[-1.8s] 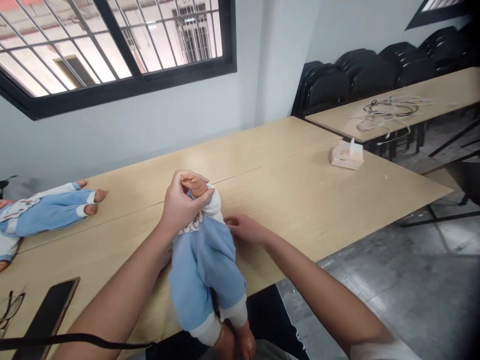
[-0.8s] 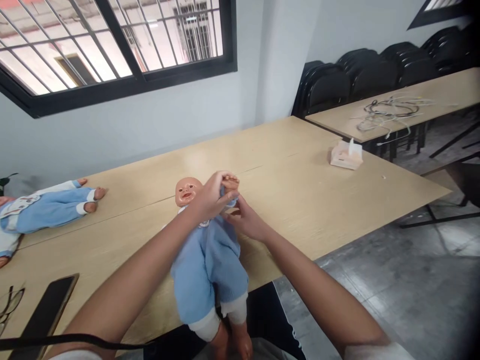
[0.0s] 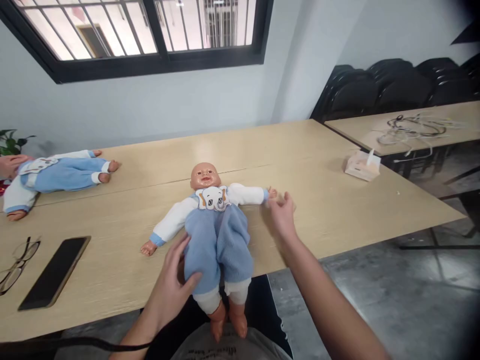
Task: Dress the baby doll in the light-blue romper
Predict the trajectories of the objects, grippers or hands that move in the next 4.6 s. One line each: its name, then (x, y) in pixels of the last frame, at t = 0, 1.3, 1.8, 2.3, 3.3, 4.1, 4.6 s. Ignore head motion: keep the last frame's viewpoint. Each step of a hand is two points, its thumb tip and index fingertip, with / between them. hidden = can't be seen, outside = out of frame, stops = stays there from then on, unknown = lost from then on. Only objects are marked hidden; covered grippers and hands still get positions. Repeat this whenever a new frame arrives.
baby doll in white top: (212, 213) (214, 186) (212, 191) (211, 191) (210, 194) stops
light-blue romper: (217, 235) (217, 204) (214, 210) (214, 210) (213, 211) (210, 216) (211, 218)
left hand: (197, 264)/(189, 237) (202, 241)/(199, 237) (196, 245)/(199, 247) (198, 251)/(200, 252) (216, 275)/(216, 269) (225, 279)/(225, 276) (222, 280)/(222, 275)

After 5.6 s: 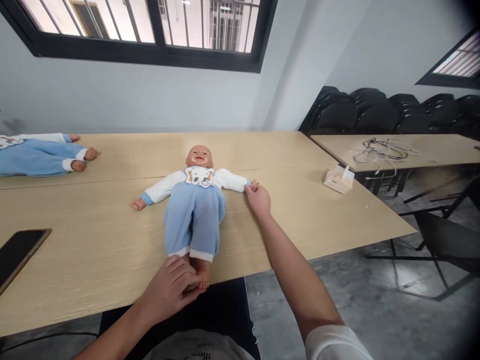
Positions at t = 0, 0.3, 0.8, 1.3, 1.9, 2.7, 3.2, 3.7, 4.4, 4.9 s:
baby doll in white top: (197, 190) (202, 192) (202, 191) (204, 191) (197, 190) (236, 159) (255, 149) (273, 141) (278, 141) (278, 141)
light-blue romper: (195, 212) (197, 213) (199, 212) (201, 212) (195, 208) (232, 167) (250, 155) (267, 145) (272, 145) (272, 145)
left hand: (201, 283)/(201, 281) (201, 284)/(199, 282) (202, 286)/(201, 282) (160, 199)/(157, 184) (134, 189)/(132, 184) (135, 196)/(137, 196) (135, 196)/(135, 198) (135, 193)/(135, 199) (134, 188)/(135, 196) unknown
right hand: (249, 185)/(249, 191) (257, 186)/(256, 191) (257, 185)/(255, 184) (240, 191)/(236, 183) (164, 282)/(155, 254) (204, 171)/(203, 172) unknown

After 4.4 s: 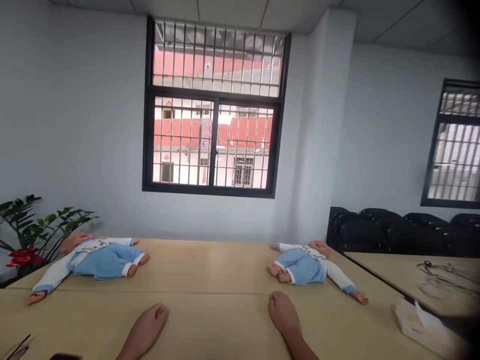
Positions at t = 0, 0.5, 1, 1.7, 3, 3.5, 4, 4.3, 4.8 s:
baby doll in white top: (307, 263) (307, 263) (307, 263) (307, 263) (307, 263) (307, 260) (301, 262) (291, 269) (262, 298)
light-blue romper: (302, 267) (302, 267) (302, 267) (302, 267) (302, 267) (301, 265) (295, 265) (284, 273) (255, 315)

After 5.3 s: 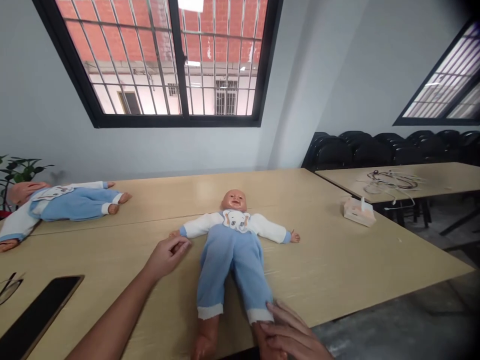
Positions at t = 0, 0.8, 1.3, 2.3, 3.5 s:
baby doll in white top: (234, 238) (235, 241) (222, 238) (227, 240) (227, 239)
left hand: (187, 244)/(189, 244) (220, 220)/(222, 215) (205, 231)/(200, 231) (195, 284)/(201, 229) (203, 269)/(202, 244)
right hand: outside/(265, 342) (216, 217)/(213, 216) (208, 220)/(204, 224) (212, 213)/(210, 220) (209, 212)/(207, 214)

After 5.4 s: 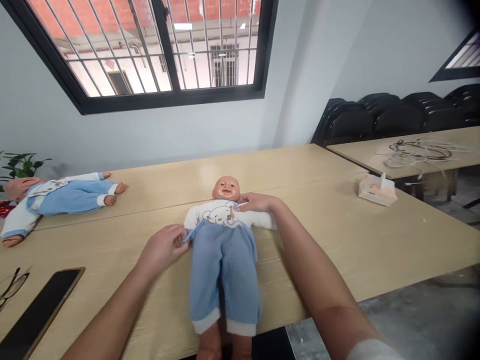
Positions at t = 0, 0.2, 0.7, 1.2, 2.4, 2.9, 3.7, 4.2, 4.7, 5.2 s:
baby doll in white top: (223, 230) (216, 230) (203, 244) (206, 237) (201, 225) (197, 215) (163, 272) stops
light-blue romper: (224, 262) (213, 262) (199, 283) (204, 268) (209, 272) (214, 285) (236, 337) (146, 301) (179, 213) (199, 257)
left hand: (187, 241)/(181, 244) (185, 242)/(180, 246) (218, 207)/(225, 201) (218, 210)/(220, 210) (209, 196)/(210, 193) (207, 194)/(209, 191) (254, 291)/(249, 245) (133, 238)/(147, 230) unknown

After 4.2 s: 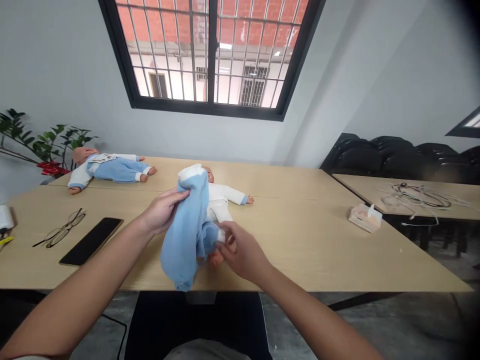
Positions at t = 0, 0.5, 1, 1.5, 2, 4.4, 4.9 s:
baby doll in white top: (216, 202) (216, 202) (216, 202) (216, 202) (216, 202) (205, 181) (211, 179)
light-blue romper: (187, 230) (217, 184) (213, 226) (214, 227) (213, 221) (226, 244) (215, 228)
right hand: (223, 240)/(222, 226) (256, 205)/(247, 199) (222, 216)/(218, 213) (206, 197)/(207, 196) (209, 202)/(211, 207) (209, 185)/(205, 194) (206, 194)/(208, 194)

